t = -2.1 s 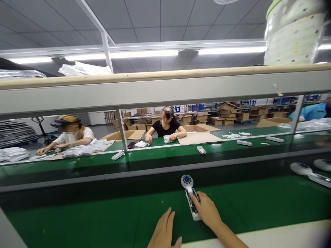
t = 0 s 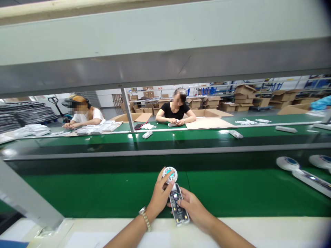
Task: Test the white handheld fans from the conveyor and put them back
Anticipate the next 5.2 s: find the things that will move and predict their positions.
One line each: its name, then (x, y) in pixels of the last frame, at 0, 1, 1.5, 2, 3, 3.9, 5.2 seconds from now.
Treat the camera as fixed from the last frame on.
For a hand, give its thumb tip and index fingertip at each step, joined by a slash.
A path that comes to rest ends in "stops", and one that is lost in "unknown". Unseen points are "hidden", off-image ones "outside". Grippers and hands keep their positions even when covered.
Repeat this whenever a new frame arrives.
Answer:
white handheld fan: (176, 197) (176, 197) (177, 196) (178, 195) (72, 181) stops
white handheld fan: (302, 175) (302, 175) (302, 175) (302, 175) (238, 179) (190, 209) (187, 209)
left hand: (173, 181)/(174, 172) (173, 181)/(174, 172) (173, 181)/(174, 172) (173, 182)/(172, 170) (179, 201)/(191, 198) (172, 192)/(182, 181) (174, 192)/(183, 179)
right hand: (175, 198)/(171, 188) (176, 205)/(171, 188) (176, 205)/(171, 189) (176, 202)/(173, 186) (243, 178)/(243, 181) (187, 212)/(179, 196) (187, 218)/(179, 196)

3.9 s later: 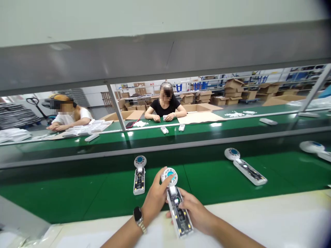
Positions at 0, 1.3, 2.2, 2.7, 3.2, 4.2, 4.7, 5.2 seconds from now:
white handheld fan: (176, 202) (174, 201) (176, 203) (176, 203) (204, 172) (153, 183) (116, 192) (116, 192)
white handheld fan: (246, 167) (246, 167) (246, 167) (246, 167) (246, 167) (187, 185) (181, 203) (180, 204)
left hand: (165, 187)/(174, 176) (166, 187)/(174, 173) (166, 188)/(175, 174) (168, 187)/(174, 173) (177, 196)/(179, 184) (189, 222)/(187, 202) (176, 194)/(176, 175) (175, 194)/(175, 174)
right hand: (178, 204)/(171, 190) (177, 211)/(170, 190) (179, 214)/(171, 190) (179, 214)/(172, 190) (202, 173)/(209, 162) (187, 193)/(184, 178) (182, 204)/(178, 187) (184, 206)/(177, 189)

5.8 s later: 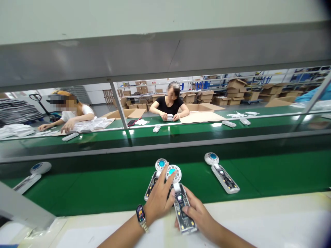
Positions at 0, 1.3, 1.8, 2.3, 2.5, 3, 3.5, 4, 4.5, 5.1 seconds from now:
white handheld fan: (180, 200) (182, 200) (183, 201) (194, 176) (195, 172) (171, 163) stops
white handheld fan: (222, 173) (222, 173) (222, 173) (172, 178) (169, 177) (170, 173) (184, 193) (180, 205) stops
left hand: (174, 190)/(176, 173) (175, 190)/(177, 172) (175, 190)/(174, 170) (178, 196)/(176, 192) (176, 196)/(173, 189) (179, 194)/(172, 188) (174, 186)/(171, 172) (175, 186)/(177, 174) stops
right hand: (183, 205)/(178, 185) (182, 208)/(179, 185) (184, 208)/(181, 182) (192, 181)/(196, 165) (193, 177)/(201, 166) (187, 186)/(184, 181) (184, 195)/(179, 185) (181, 211)/(175, 195) (182, 210)/(174, 195) (182, 212)/(174, 192)

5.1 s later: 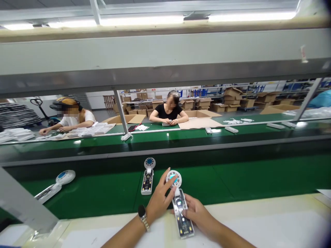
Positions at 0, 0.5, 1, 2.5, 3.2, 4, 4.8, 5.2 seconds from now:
white handheld fan: (180, 204) (180, 203) (180, 202) (120, 176) stops
left hand: (174, 188)/(177, 176) (174, 188)/(177, 176) (174, 187)/(177, 176) (181, 213)/(194, 199) (185, 211)/(193, 204) (184, 211)/(190, 205) stops
right hand: (182, 210)/(174, 193) (181, 214)/(174, 195) (181, 213)/(174, 194) (185, 193)/(179, 216) (186, 191)/(183, 212) (185, 194)/(184, 210) (184, 192)/(182, 211) (184, 193)/(181, 212)

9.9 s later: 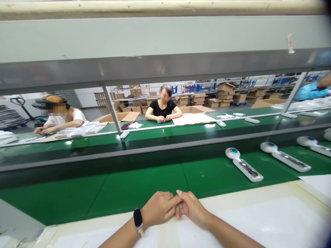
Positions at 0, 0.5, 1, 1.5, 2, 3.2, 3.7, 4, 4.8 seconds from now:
white handheld fan: (244, 165) (244, 165) (244, 165) (244, 165) (204, 172) (162, 209) (161, 207) (158, 209) (158, 210)
left hand: (176, 207)/(182, 201) (176, 207)/(182, 201) (177, 207)/(183, 201) (174, 201)/(178, 185) (174, 200)/(180, 190) (166, 189)/(170, 173) (164, 192)/(169, 173) (167, 189)/(169, 173) (164, 190)/(169, 173)
right hand: (178, 190)/(174, 211) (178, 189)/(175, 209) (177, 190)/(175, 210) (194, 176)/(187, 177) (203, 171)/(205, 171) (172, 206)/(165, 196) (172, 203)/(166, 195) (171, 206)/(166, 193) (172, 210)/(165, 193)

